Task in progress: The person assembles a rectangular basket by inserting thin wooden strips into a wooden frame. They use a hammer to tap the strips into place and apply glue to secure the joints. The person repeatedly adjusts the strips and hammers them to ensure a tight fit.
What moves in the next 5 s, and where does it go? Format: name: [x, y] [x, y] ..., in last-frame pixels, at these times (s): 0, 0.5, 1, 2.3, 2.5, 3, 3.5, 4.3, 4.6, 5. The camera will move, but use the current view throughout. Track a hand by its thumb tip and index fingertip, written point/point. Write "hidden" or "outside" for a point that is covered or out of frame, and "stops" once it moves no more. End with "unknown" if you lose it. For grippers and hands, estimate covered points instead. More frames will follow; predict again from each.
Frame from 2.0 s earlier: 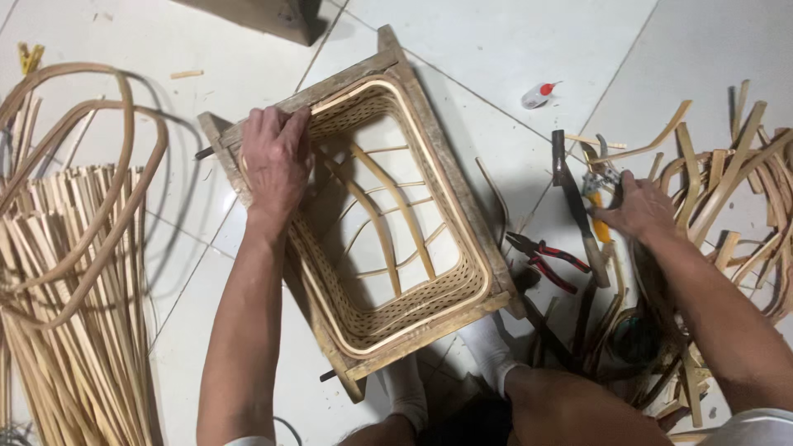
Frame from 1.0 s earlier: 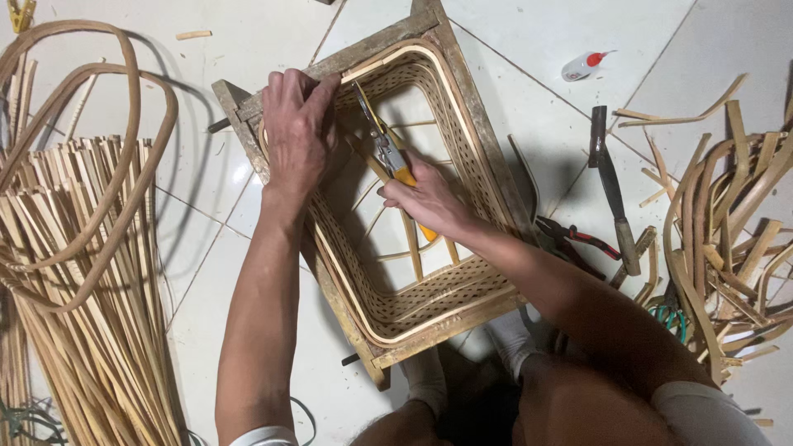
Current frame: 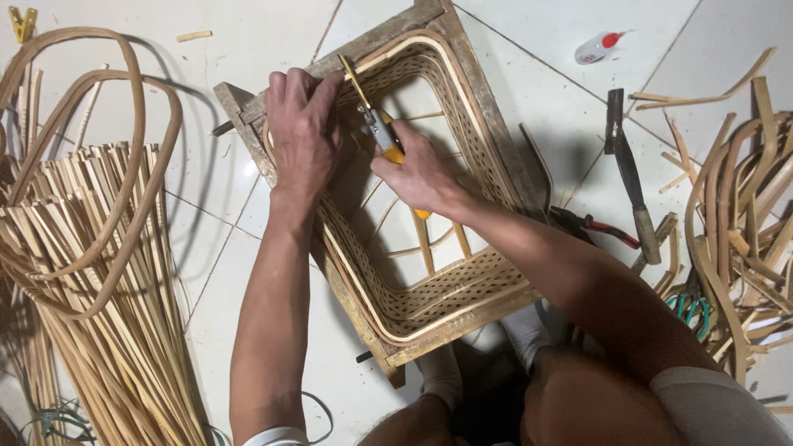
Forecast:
pruning shears with orange and black handles: [378, 130] [699, 95] [686, 120] stops
left hand: [332, 95]/[338, 70] [328, 101]/[350, 63] [363, 97]/[357, 89] [365, 122]/[357, 102] [365, 126]/[358, 110] [366, 132]/[360, 117] [361, 133]/[355, 120] [368, 130]/[363, 117] [369, 124]/[365, 112] [373, 118]/[356, 115]
right hand: [380, 160]/[386, 155] [638, 110]/[659, 93] [648, 94]/[677, 74] [369, 95]/[373, 92] [371, 96]/[373, 93] [372, 100]/[371, 101] [369, 104]/[372, 101] [365, 106]/[368, 103] [366, 100]/[364, 97] [428, 65]/[446, 4]

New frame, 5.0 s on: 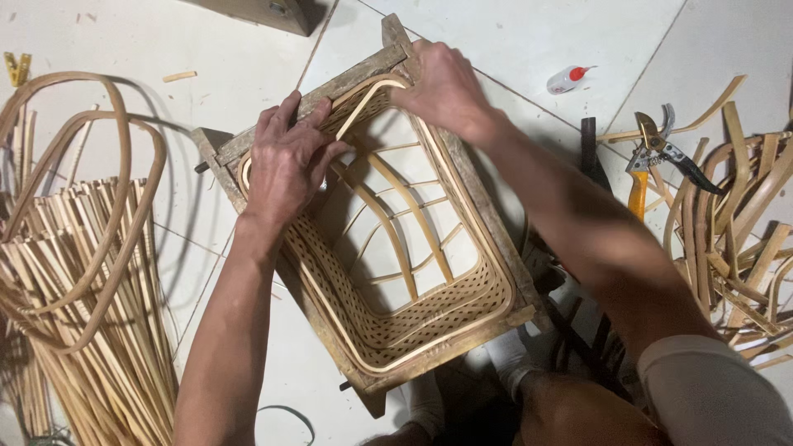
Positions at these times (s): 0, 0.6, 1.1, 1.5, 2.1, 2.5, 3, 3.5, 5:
ball-peen hammer: [571, 337] [571, 337] [571, 337] [571, 337] [575, 311] [633, 285] [536, 344] [600, 270] [623, 227]
pale rim strip bent into a rectangular loop: [375, 227] [382, 210] [369, 215] [361, 210] [369, 204] [358, 203] [352, 214] [359, 203] [355, 212]
left hand: [346, 150]/[331, 146] [339, 147]/[332, 136] [321, 153]/[311, 153] [314, 155]/[301, 150] [322, 152]/[308, 161] [305, 152]/[291, 156] [304, 157]/[284, 157] [311, 156]/[300, 148] [310, 157]/[297, 159]
right hand: [403, 98]/[420, 42] [415, 119]/[433, 110] [523, 300]/[494, 277] [515, 289]/[490, 262] [556, 311]/[567, 293] [654, 339]/[655, 313] [521, 353]/[501, 319] [602, 287]/[589, 281] [564, 237]/[540, 201]

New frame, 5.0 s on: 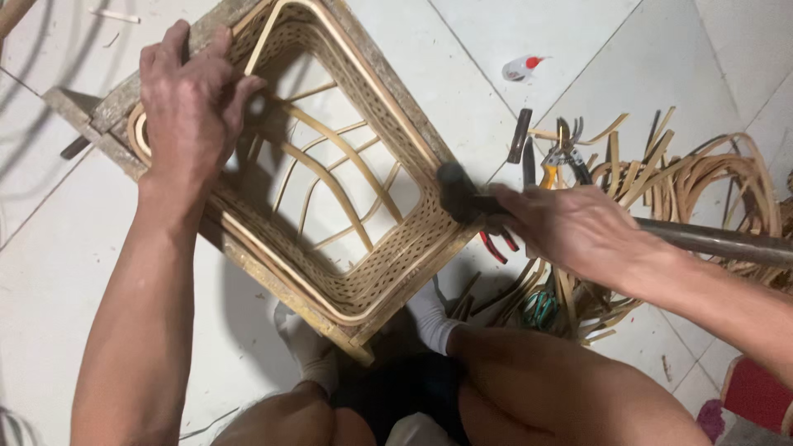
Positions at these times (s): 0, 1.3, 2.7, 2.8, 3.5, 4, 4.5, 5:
ball-peen hammer: [558, 218] [412, 263] [513, 279] stops
pale rim strip bent into a rectangular loop: [297, 161] [300, 160] [313, 165] [314, 169] [315, 164] [312, 181] [324, 175] [320, 178]
left hand: [255, 85]/[237, 83] [241, 79]/[222, 89] [246, 91]/[226, 98] [249, 94]/[224, 99] [252, 87]/[233, 93] [241, 107]/[226, 122] [239, 101]/[223, 113] [235, 106]/[223, 112]
right hand: [506, 221]/[489, 185] [397, 273]/[391, 255] [487, 286]/[485, 278] [435, 294]/[431, 286] [365, 330]/[368, 326] [288, 238]/[293, 232] [235, 235]/[243, 233] [232, 242]/[233, 242]

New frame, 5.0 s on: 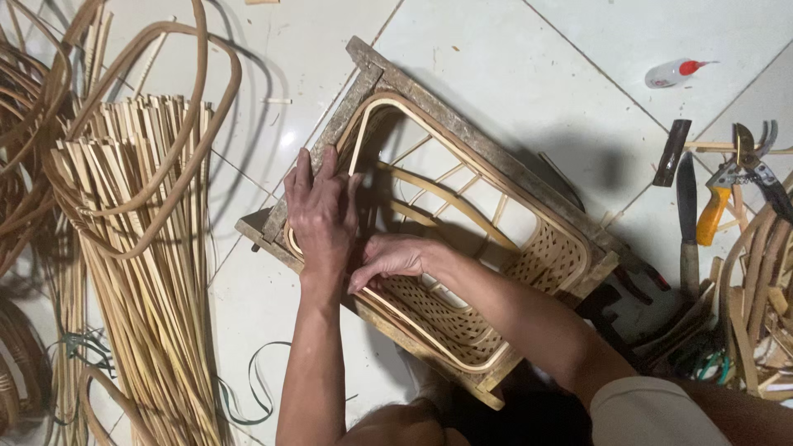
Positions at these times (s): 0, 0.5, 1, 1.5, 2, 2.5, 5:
pale rim strip bent into a rectangular loop: [431, 232] [431, 236] [443, 240] [440, 245] [447, 240] [445, 233] hidden
left hand: [356, 177]/[346, 182] [354, 185]/[343, 183] [349, 183]/[343, 189] [346, 181]/[340, 182] [345, 171]/[339, 163] [344, 162]/[331, 145] unknown
right hand: [354, 288]/[354, 285] [352, 297]/[363, 293] [354, 290]/[350, 294] [484, 167]/[442, 165] [481, 170]/[444, 164] [480, 165]/[443, 160] [695, 306]/[695, 296]

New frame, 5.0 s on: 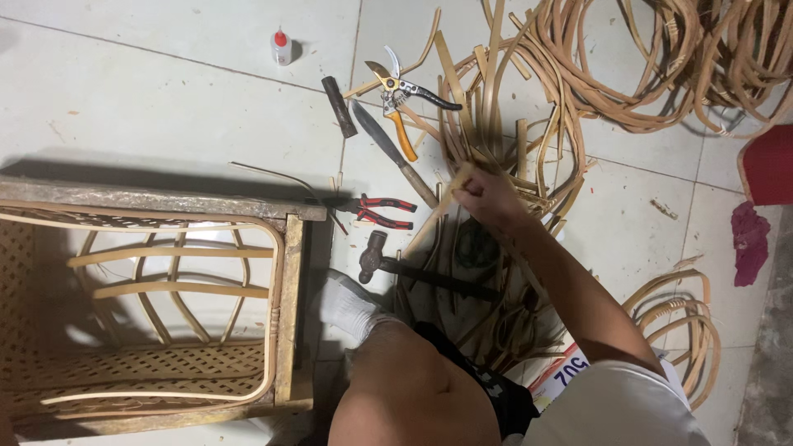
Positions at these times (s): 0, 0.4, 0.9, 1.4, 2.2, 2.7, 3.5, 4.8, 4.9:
woven basket in wooden frame: [130, 310] [130, 310] [130, 310] [130, 310] [130, 310] [130, 310] [130, 310] [172, 279] [173, 284]
pale rim strip bent into a rectangular loop: hidden hidden [137, 293] [133, 287] [139, 312] [153, 298] [168, 282] [177, 277] [172, 284]
bowed rattan brace strip: [456, 186] [487, 164] [367, 181] [85, 206] [124, 253] [130, 247] [170, 217] [139, 219] [139, 221]
right hand: [458, 196]/[459, 188] [508, 190]/[484, 187] [183, 104]/[131, 89] outside [13, 291]/[4, 279] [14, 290]/outside [230, 212]/[199, 162] [334, 261]/[314, 233] [322, 245]/[300, 211]

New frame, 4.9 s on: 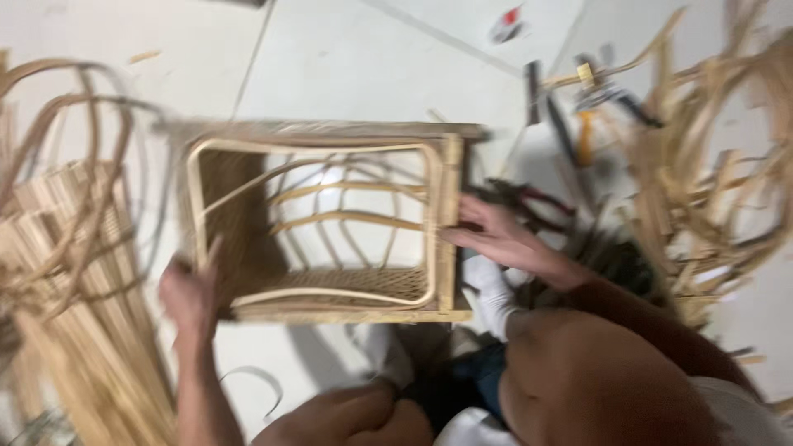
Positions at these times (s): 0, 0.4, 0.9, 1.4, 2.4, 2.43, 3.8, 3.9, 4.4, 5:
ball-peen hammer: hidden [548, 267] [601, 250] [316, 290] [200, 284] [200, 285] [191, 204] [213, 248] [258, 309] [270, 319]
woven basket in wooden frame: [320, 223] [288, 237] [333, 236] [314, 210] stops
pale rim strip bent into a rectangular loop: [316, 223] [288, 237] [330, 237] [311, 211] stops
bowed rattan brace strip: [312, 161] [280, 179] [305, 180] [297, 157] stops
left hand: [221, 243]/[197, 272] [212, 291]/[196, 321] [241, 281]/[184, 285] [249, 277]/[224, 291] [244, 275]/[169, 279] [244, 275]/[171, 279] [230, 250]/[203, 267] [234, 254]/[209, 276] [230, 262]/[212, 283] [233, 250]/[221, 281]
right hand: [447, 238]/[436, 199] [537, 247]/[547, 251] [442, 233]/[447, 246] [319, 232]/[309, 269] [208, 290]/[206, 264] [212, 289]/[208, 264] [192, 213]/[202, 203] [217, 267]/[205, 239] [245, 335]/[236, 306] [256, 341]/[245, 310]

